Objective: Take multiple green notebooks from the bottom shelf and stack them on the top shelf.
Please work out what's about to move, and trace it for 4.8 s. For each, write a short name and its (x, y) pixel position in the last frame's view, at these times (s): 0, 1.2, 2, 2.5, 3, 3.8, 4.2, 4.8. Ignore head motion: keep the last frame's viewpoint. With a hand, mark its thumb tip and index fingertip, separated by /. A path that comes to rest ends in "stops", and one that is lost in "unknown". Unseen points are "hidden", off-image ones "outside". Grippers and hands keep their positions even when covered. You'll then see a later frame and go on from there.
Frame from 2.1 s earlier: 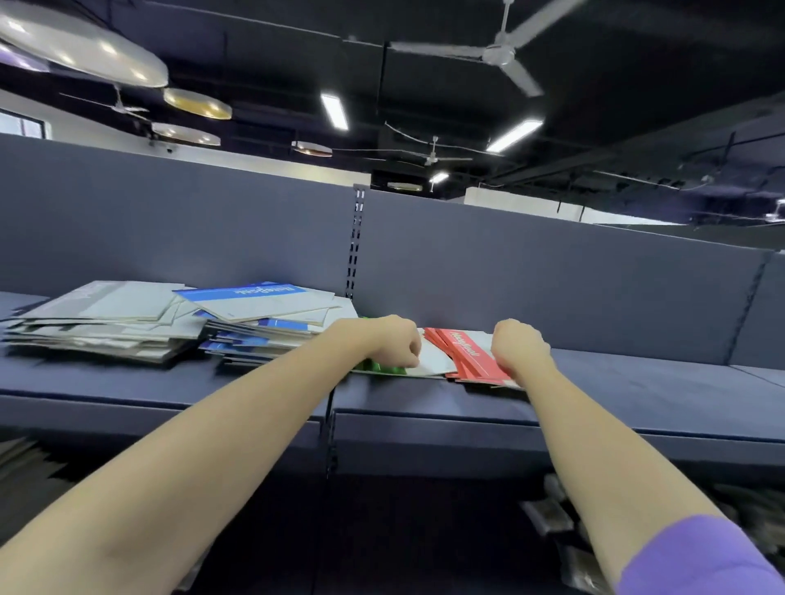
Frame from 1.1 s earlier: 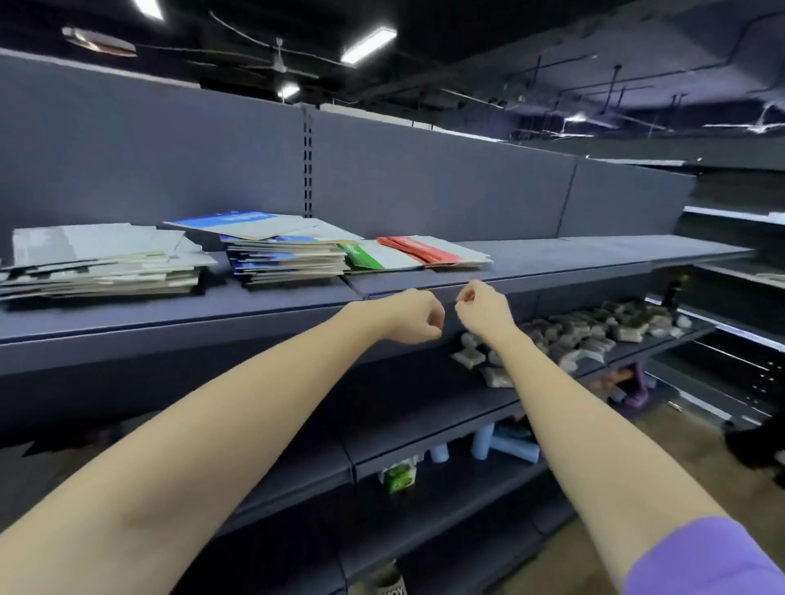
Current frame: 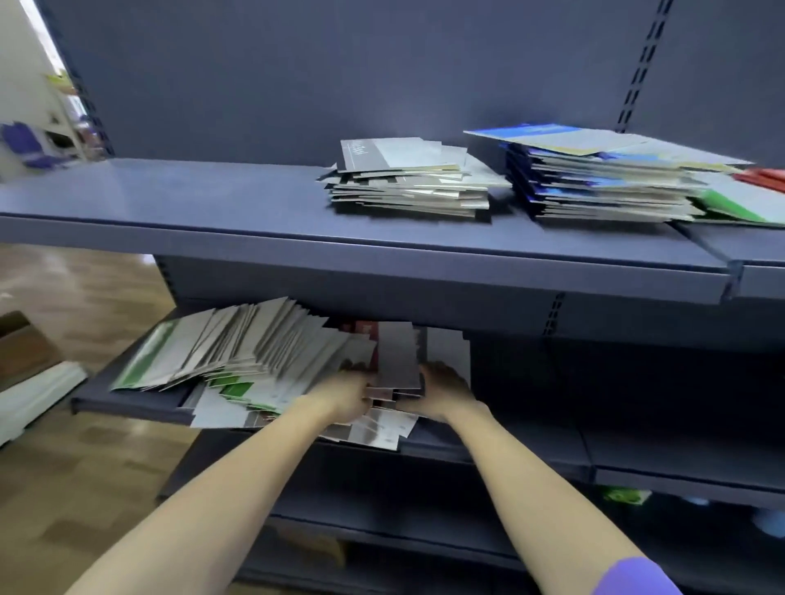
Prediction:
bunch of gray and white notebooks: (417, 358) (485, 370) (520, 371) (451, 373) (449, 379) (476, 350) (482, 388) (471, 396)
red and white notebook: hidden (399, 360) (437, 385) (421, 403) (422, 409) hidden hidden hidden
bunch of green and white notebooks: hidden hidden hidden hidden hidden (439, 391) (418, 409) (412, 372)
left hand: (366, 400)/(377, 384) (369, 400)/(371, 400) (435, 444)/(449, 414) (375, 411)/(366, 381) (332, 426)/(345, 395) (493, 457)/(469, 445) (407, 405)/(411, 397) (442, 416)/(423, 410)
right hand: (395, 407)/(414, 371) (485, 403)/(473, 401) (537, 409)/(529, 396) (458, 407)/(453, 395) (451, 416)/(449, 389) (508, 392)/(499, 362) (501, 441)/(486, 411) (479, 407)/(497, 405)

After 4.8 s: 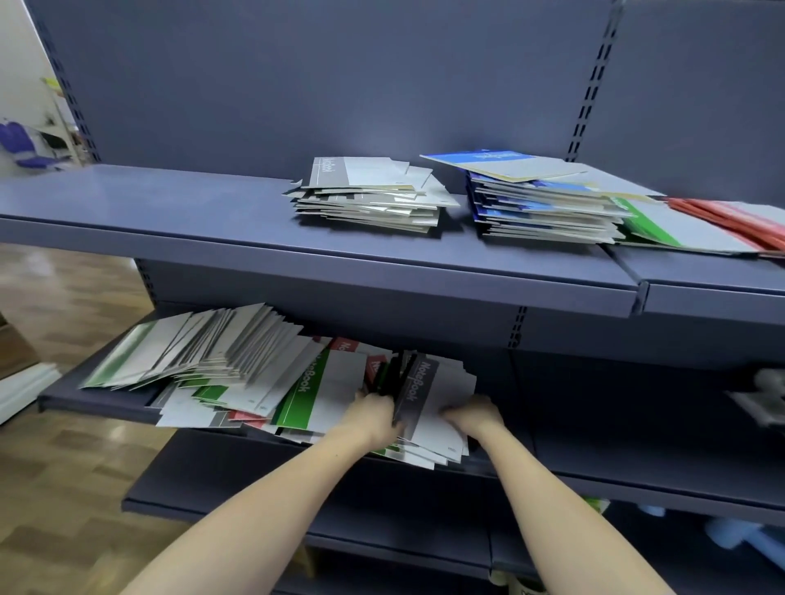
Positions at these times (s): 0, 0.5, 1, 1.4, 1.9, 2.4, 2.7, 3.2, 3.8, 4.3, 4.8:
bunch of gray and white notebooks: (433, 402) (454, 408) (467, 421) (477, 424) (514, 450) (573, 507) (696, 540) outside (532, 96) (160, 24) (157, 70)
green and white notebook: hidden hidden hidden hidden (437, 403) hidden hidden hidden hidden (219, 8) (203, 41)
bunch of green and white notebooks: (384, 380) (398, 381) (398, 387) (397, 391) (434, 399) stops
left hand: (403, 420)/(387, 416) (425, 428)/(419, 416) (432, 430)/(415, 411) (439, 431)/(423, 413) (459, 431)/(439, 417) (525, 454)/(501, 418) (584, 441)/(574, 398) (720, 361)/(696, 335) (392, 111)/(383, 115) (226, 75)/(228, 75) (209, 86)/(215, 86)
right hand: (440, 413)/(459, 413) (473, 418)/(476, 417) (492, 438)/(490, 430) (494, 435)/(503, 434) (546, 466)/(548, 447) (599, 526)/(596, 506) (683, 538)/(682, 524) outside (519, 185)/(542, 172) (373, 168)/(366, 166) (350, 150)/(347, 151)

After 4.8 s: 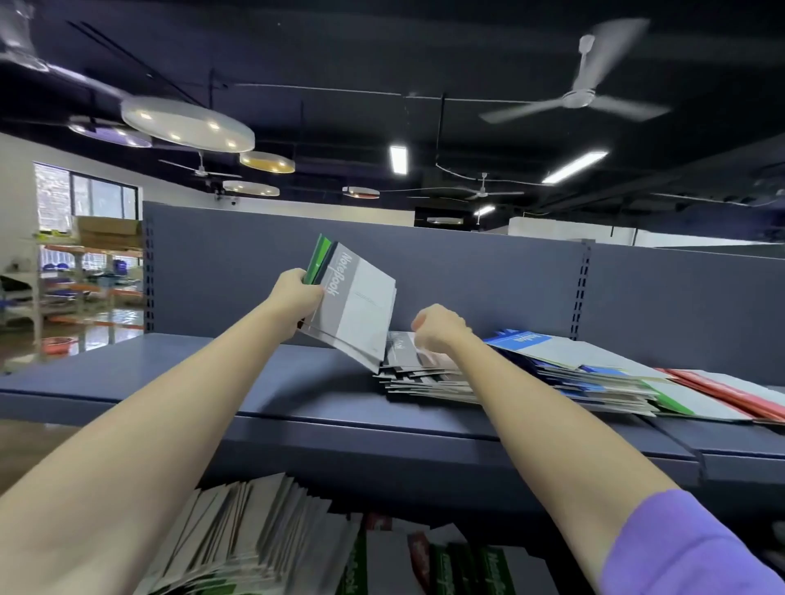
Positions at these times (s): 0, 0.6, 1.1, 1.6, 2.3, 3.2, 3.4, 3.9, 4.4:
bunch of gray and white notebooks: (353, 304) (355, 311) (338, 317) (358, 324) (333, 321) (411, 347) (431, 354) stops
green and white notebook: (319, 260) (314, 275) (290, 279) (308, 288) (286, 285) (334, 298) (368, 297) (483, 297) (665, 336)
left hand: (316, 289)/(319, 288) (323, 308)/(319, 301) (300, 314)/(300, 305) (320, 317)/(317, 313) (293, 320)/(295, 314) (299, 300)/(306, 300) (335, 298)/(341, 295) (428, 319)/(431, 324) (603, 334)/(606, 341)
right hand: (422, 336)/(415, 335) (406, 326)/(415, 322) (447, 346)/(451, 330) (395, 336)/(408, 333) (439, 331)/(437, 324) (442, 329)/(448, 326) (402, 317)/(417, 342) (539, 307)/(529, 307) (730, 354)/(717, 346)

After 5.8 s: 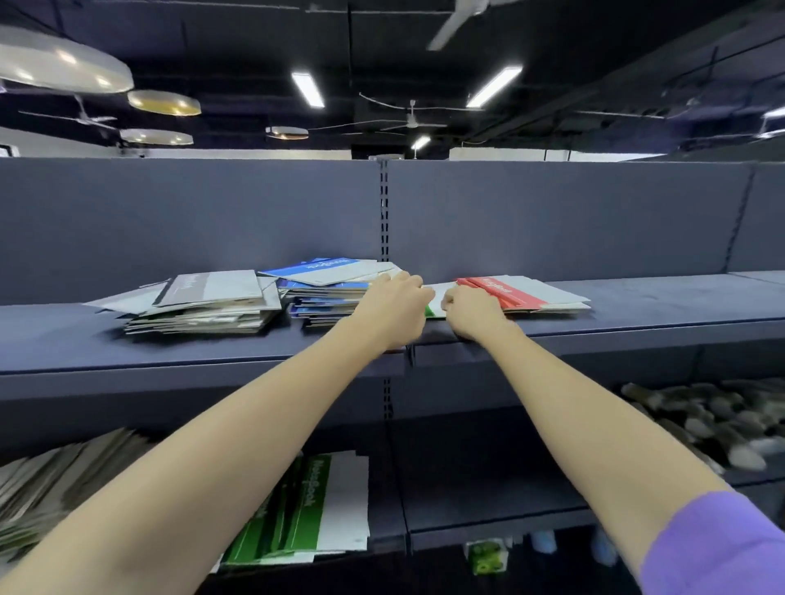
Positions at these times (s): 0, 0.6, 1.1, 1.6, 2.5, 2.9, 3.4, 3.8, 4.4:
bunch of green and white notebooks: (313, 503) (313, 503) (313, 503) (311, 493) (319, 490) (312, 495) (313, 493) (306, 491) (278, 497)
left hand: (416, 301)/(418, 302) (379, 454)/(380, 453) (201, 558)/(212, 528) (190, 565)/(199, 525) (220, 544)/(210, 525) (200, 542)/(216, 523) (196, 541)/(205, 527) (187, 550)/(201, 537) (207, 495)/(230, 441)
right hand: (458, 310)/(445, 307) (432, 452)/(437, 450) (256, 569)/(275, 530) (245, 540)/(278, 506) (288, 525)/(292, 499) (268, 507)/(275, 499) (270, 544)/(298, 516) (294, 537)/(289, 514) (309, 492)/(303, 465)

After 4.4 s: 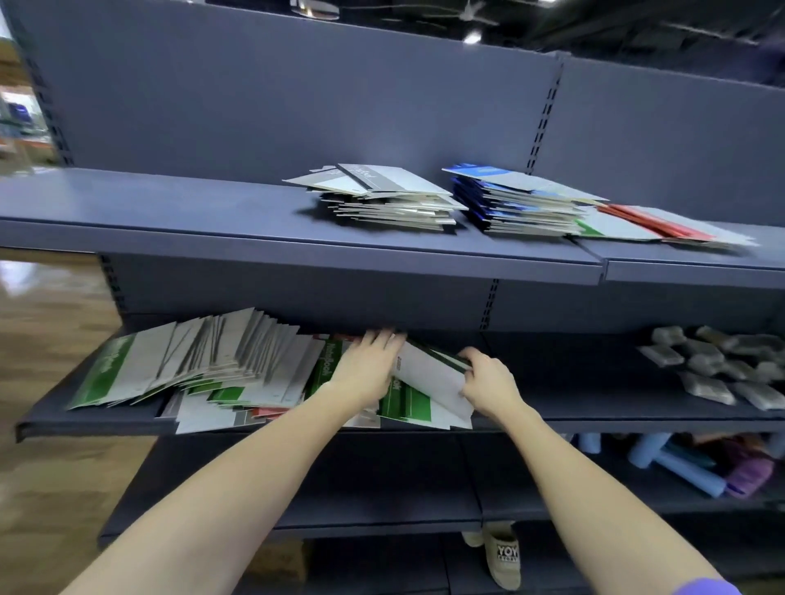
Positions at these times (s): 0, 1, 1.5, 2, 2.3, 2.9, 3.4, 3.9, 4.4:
bunch of green and white notebooks: (429, 378) (503, 293) (531, 216) (553, 196) (542, 200) (534, 165) (580, 156) (581, 163) (553, 180)
left hand: (385, 368)/(401, 327) (500, 253)/(502, 232) (508, 120)/(538, 137) (523, 105)/(546, 118) (507, 102)/(518, 122) (466, 158)/(495, 125) (552, 124)/(555, 142) (574, 144)/(560, 141) (550, 152)/(540, 152)
right hand: (474, 376)/(459, 355) (561, 278)/(560, 269) (597, 181)/(604, 185) (570, 125)/(532, 191) (536, 141)/(514, 198) (581, 154)/(584, 166) (631, 152)/(639, 169) (630, 163)/(643, 170) (599, 185)/(610, 190)

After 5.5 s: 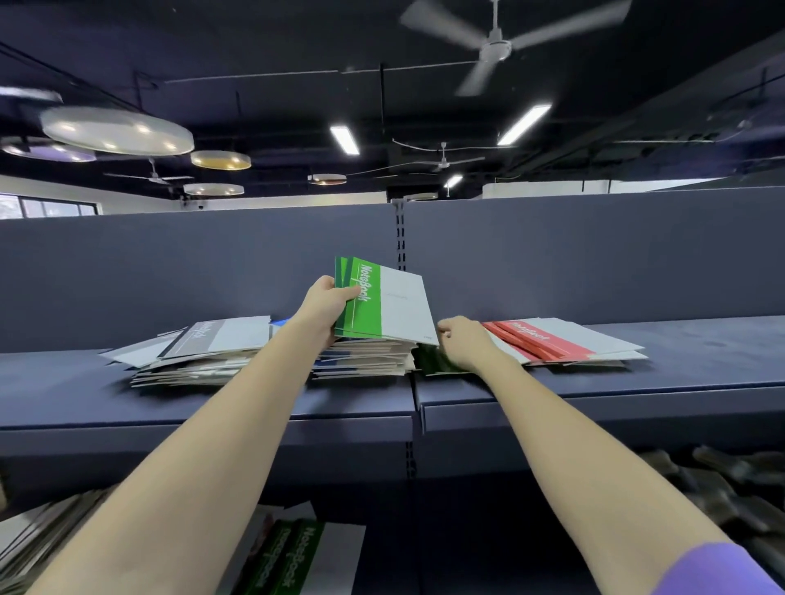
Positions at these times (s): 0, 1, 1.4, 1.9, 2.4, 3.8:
bunch of green and white notebooks: (385, 302) (382, 307) (382, 306) (383, 305) (411, 318) (420, 361)
left hand: (358, 289)/(349, 291) (355, 289)/(350, 292) (355, 291)/(348, 293) (355, 292)/(349, 294) (363, 301)/(358, 305) (441, 485)/(437, 491)
right hand: (448, 331)/(444, 345) (488, 340)/(490, 332) (497, 335)/(496, 321) (440, 343)/(439, 347) (440, 328)/(447, 332) (502, 452)/(511, 460)

